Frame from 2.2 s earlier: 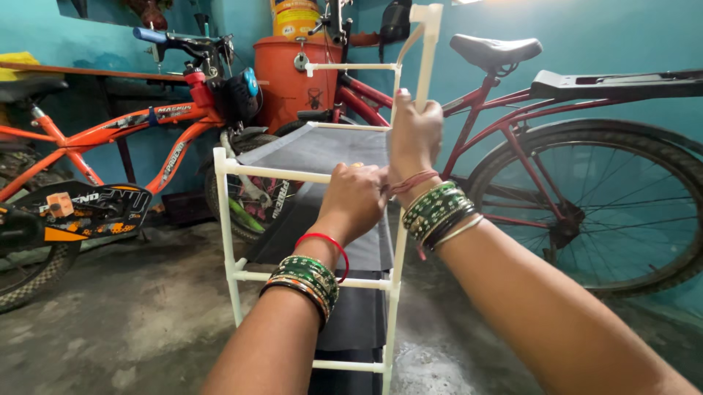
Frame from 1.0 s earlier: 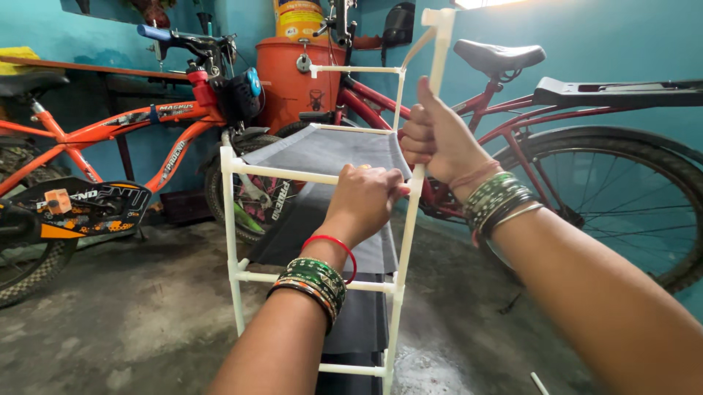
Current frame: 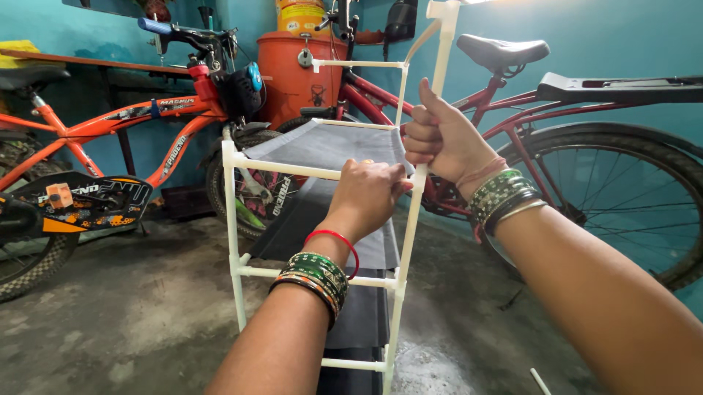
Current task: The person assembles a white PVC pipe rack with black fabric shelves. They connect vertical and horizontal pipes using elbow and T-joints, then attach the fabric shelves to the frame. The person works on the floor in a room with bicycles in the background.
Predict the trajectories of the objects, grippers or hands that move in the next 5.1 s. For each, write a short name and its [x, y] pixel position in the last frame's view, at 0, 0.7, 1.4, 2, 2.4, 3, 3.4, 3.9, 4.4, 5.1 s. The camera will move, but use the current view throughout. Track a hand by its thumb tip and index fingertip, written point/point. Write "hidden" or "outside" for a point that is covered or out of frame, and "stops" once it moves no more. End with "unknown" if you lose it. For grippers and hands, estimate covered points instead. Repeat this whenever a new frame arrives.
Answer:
right hand: [427, 77]/[443, 124] [413, 90]/[429, 119] [425, 66]/[423, 89] [427, 63]/[422, 97] [418, 59]/[415, 85] [425, 78]/[420, 98] [417, 75]/[414, 93] [434, 68]/[435, 113] [428, 72]/[415, 100] [421, 93]/[420, 106]

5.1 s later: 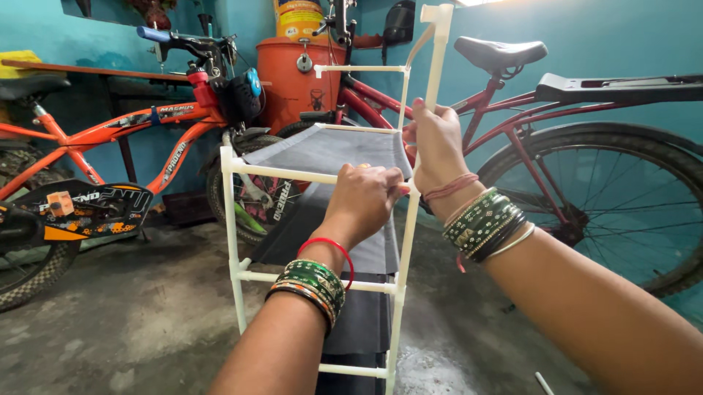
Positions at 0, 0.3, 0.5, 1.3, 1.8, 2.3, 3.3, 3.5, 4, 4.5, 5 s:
short white pipe: [431, 106] [433, 104] [432, 106] [432, 104] [432, 108] [425, 112] [422, 111] stops
left hand: [408, 187]/[397, 190] [406, 186]/[396, 190] [410, 190]/[396, 193] [408, 188]/[396, 191] [408, 190]/[396, 193] [416, 140]/[423, 129] [426, 125]/[434, 126] [425, 127]/[427, 132] [416, 132]/[417, 125] [422, 124]/[416, 123] [423, 121]/[428, 130]
right hand: [420, 97]/[420, 110] [420, 76]/[429, 111] [432, 70]/[439, 122] [418, 81]/[442, 120] [431, 86]/[422, 122] [405, 188]/[399, 181] [404, 191]/[398, 182] [402, 189]/[400, 182] [400, 197]/[399, 176] [399, 199]/[400, 177] [403, 193]/[396, 179]

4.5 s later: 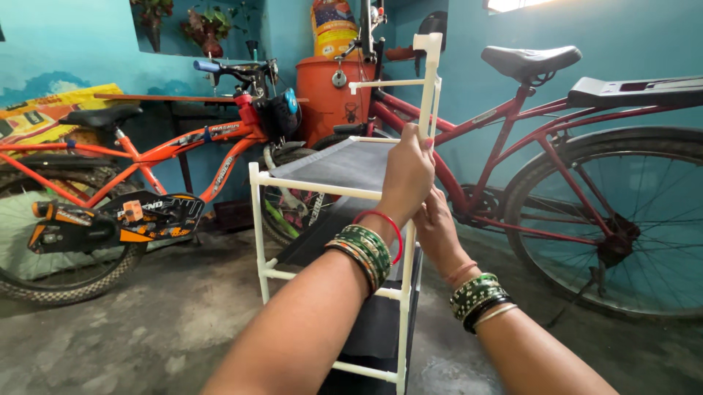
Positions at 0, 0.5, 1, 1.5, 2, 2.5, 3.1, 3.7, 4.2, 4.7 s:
short white pipe: [423, 125] [426, 121] [415, 150] [408, 129] [385, 130] [379, 135] [371, 139] [385, 126] [381, 132] [389, 130]
long white pipe with corner connector: [434, 64] [434, 64] [434, 64] [434, 52] [480, 21] [445, 67] [470, 86] [472, 81] stops
left hand: [428, 137]/[423, 136] [429, 134]/[435, 142] [422, 74]/[422, 75] [416, 68]/[431, 74] [377, 76]/[404, 97] [396, 78]/[378, 46] [386, 129]/[381, 120] [367, 179]/[372, 173] [373, 193]/[372, 184] [375, 189]/[372, 185]
right hand: [410, 205]/[411, 185] [413, 199]/[407, 187] [448, 76]/[441, 57] [410, 29]/[414, 38] outside [437, 49]/[437, 65] [484, 117]/[473, 95] [395, 129]/[380, 132] [390, 97]/[363, 120] [418, 43]/[398, 106]

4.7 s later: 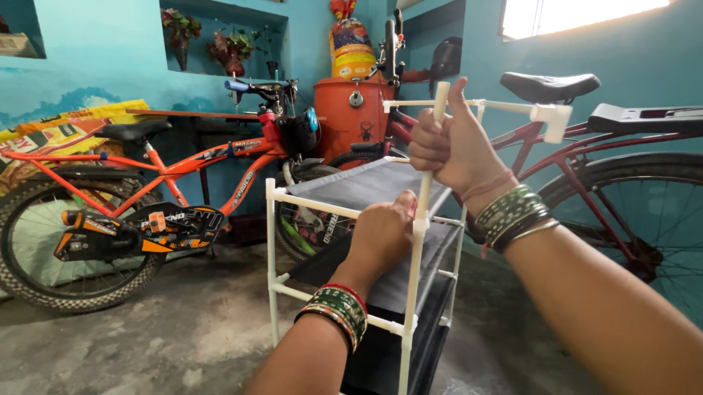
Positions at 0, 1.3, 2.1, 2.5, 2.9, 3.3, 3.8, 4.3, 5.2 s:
short white pipe: [432, 154] [433, 149] [431, 148] [423, 148] [428, 145] [445, 124] [434, 173] [548, 262] outside
left hand: [411, 210]/[407, 206] [408, 216]/[405, 191] [408, 207]/[405, 201] [408, 208]/[405, 202] [408, 209]/[405, 195] [411, 208]/[407, 204] [419, 238]/[408, 217] [536, 307]/[526, 290] outside
right hand: [465, 71]/[442, 131] [419, 129]/[423, 148] [417, 121]/[426, 145] [419, 112]/[422, 156] [417, 118]/[421, 140] [443, 86]/[449, 138] [419, 174]/[419, 201] [527, 268]/[529, 268] outside

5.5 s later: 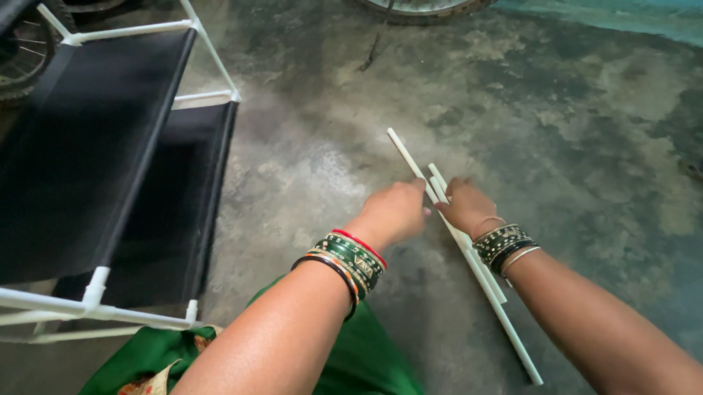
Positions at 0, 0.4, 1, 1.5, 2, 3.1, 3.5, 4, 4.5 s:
white pipe rack with black fabric shelves: [99, 148] [99, 148] outside outside outside outside outside stops
left hand: [425, 212]/[415, 198] [347, 166]/[354, 151] outside outside unknown
right hand: [436, 205]/[449, 193] [368, 156]/[377, 140] outside outside outside unknown

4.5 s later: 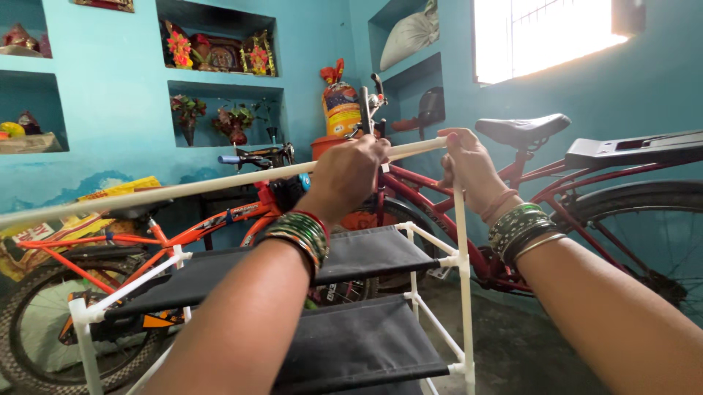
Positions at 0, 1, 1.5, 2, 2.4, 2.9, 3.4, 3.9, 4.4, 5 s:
long white pipe with corner connector: [236, 181] [237, 183] [237, 188] [230, 187] [230, 185] [236, 188] [243, 196] [210, 197] [291, 163] [487, 188]
left hand: [378, 156]/[385, 150] [366, 162]/[362, 148] [359, 165]/[350, 156] [347, 168]/[339, 162] [342, 165]/[342, 166] [320, 169]/[321, 177] [306, 172]/[306, 186] [254, 174]/[263, 173] [294, 127]/[315, 140] [485, 130]/[510, 135]
right hand: [450, 135]/[438, 135] [447, 139]/[435, 140] [450, 139]/[437, 140] [451, 138]/[438, 138] [452, 139]/[439, 139] [450, 138]/[437, 138] [451, 138]/[438, 139] [462, 139]/[450, 138] [453, 202]/[455, 187] [482, 365]/[471, 349]

